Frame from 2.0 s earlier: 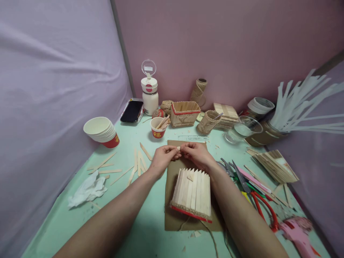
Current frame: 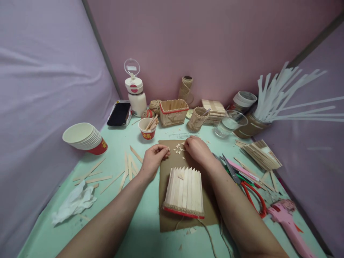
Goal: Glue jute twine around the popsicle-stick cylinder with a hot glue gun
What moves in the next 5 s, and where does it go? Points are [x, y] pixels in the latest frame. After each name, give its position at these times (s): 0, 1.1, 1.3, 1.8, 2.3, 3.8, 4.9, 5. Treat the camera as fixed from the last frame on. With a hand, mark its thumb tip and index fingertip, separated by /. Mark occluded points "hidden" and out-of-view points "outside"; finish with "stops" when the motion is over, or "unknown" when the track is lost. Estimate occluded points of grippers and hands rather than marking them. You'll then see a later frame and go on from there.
right hand: [188, 144]/[187, 148] [172, 147]/[171, 145] [171, 148]/[172, 145] [171, 149]/[170, 150] [172, 149]/[169, 149] [192, 146]/[190, 148] [179, 147]/[179, 145] [178, 149]/[178, 147]

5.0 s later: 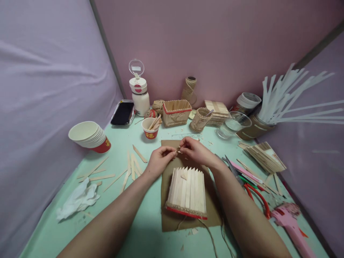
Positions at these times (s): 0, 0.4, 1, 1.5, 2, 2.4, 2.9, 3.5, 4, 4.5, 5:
small wooden petal piece: [177, 150] [176, 149] [174, 146] [173, 149] [173, 150] [173, 150] [173, 150] [173, 150] [173, 150] [170, 147] [173, 148]
left hand: [177, 152]/[177, 151] [177, 151]/[176, 151] [174, 148]/[173, 148] [174, 149]/[173, 148] [174, 149]/[174, 148] [174, 149]/[174, 148] [174, 149]/[174, 148] [174, 150]/[173, 148] [174, 150]/[174, 148] [172, 147]/[171, 147] [175, 148]/[171, 146]
right hand: [181, 149]/[181, 147] [179, 146]/[178, 146] [176, 144]/[177, 149] [175, 148]/[177, 153] [174, 148]/[176, 153] [175, 148]/[176, 152] [175, 149]/[176, 152] [175, 148]/[176, 153] [175, 149]/[176, 153] [187, 145]/[189, 150] [212, 199]/[210, 204]

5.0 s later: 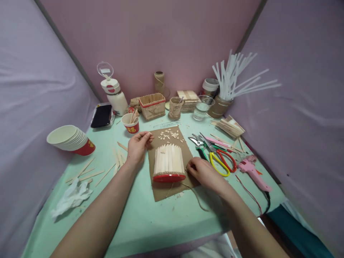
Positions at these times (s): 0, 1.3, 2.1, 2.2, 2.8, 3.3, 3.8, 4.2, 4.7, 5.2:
pink hot glue gun: [252, 171] [262, 161] [228, 165] [229, 165] [228, 166] [228, 166] [230, 167] [258, 170] [266, 169] [266, 169]
small wooden petal piece: [151, 134] [177, 127] [185, 138] [185, 138] [186, 139] [186, 138] [185, 137] [177, 128] stops
left hand: [152, 133]/[150, 133] [179, 127]/[177, 130] [189, 136]/[185, 140] [188, 136]/[185, 139] [190, 136]/[186, 139] [189, 136]/[186, 139] [186, 134]/[185, 137] [179, 128]/[177, 131] stops
right hand: [191, 167]/[190, 172] [258, 167]/[243, 168] [227, 173]/[208, 178] [228, 172]/[209, 179] [228, 172]/[209, 180] [228, 174]/[210, 181] [230, 177]/[212, 182] [255, 172]/[257, 175] [205, 167]/[204, 171] [191, 166]/[190, 171]

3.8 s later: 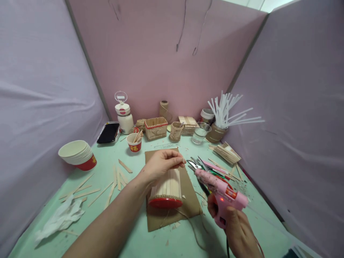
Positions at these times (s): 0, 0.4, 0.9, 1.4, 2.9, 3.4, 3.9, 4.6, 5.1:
pink hot glue gun: [223, 193] [256, 200] [254, 197] stops
small wooden petal piece: [184, 161] [178, 152] [179, 153] [177, 153] [164, 145] stops
left hand: [185, 157]/[184, 160] [180, 152]/[177, 154] [182, 153]/[178, 154] [180, 153]/[177, 154] [167, 143]/[164, 147] stops
right hand: [226, 204]/[210, 210] [255, 204]/[258, 208] [203, 193]/[202, 197] [189, 191]/[188, 196] [166, 143]/[168, 139] stops

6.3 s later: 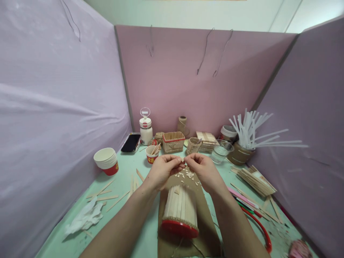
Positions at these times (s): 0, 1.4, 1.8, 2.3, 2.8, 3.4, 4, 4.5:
left hand: [184, 158]/[183, 161] [185, 156]/[183, 160] [184, 156]/[182, 160] [183, 156]/[182, 158] [183, 156]/[181, 159] [179, 167]/[187, 164] [180, 167]/[188, 164] [182, 156]/[181, 159]
right hand: [184, 157]/[186, 163] [184, 157]/[186, 163] [183, 157]/[186, 163] [186, 155]/[188, 162] [184, 157]/[185, 162] [188, 158]/[191, 167] [188, 159]/[192, 168] [189, 154]/[190, 163]

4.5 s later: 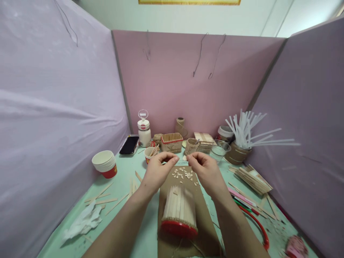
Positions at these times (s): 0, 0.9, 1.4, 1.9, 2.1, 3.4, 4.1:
pink hot glue gun: [296, 248] [296, 248] outside [299, 252] [294, 243] [210, 207] [210, 206]
small wooden petal piece: [178, 158] [181, 163] [189, 168] [174, 187] [171, 196] [169, 199] [168, 199]
left hand: [179, 157]/[179, 160] [183, 162]/[180, 165] [190, 170]/[186, 171] [175, 188]/[172, 192] [171, 195]/[168, 202] [169, 197]/[168, 202] [169, 197]/[168, 201]
right hand: [187, 155]/[188, 164] [207, 163]/[207, 169] outside unknown

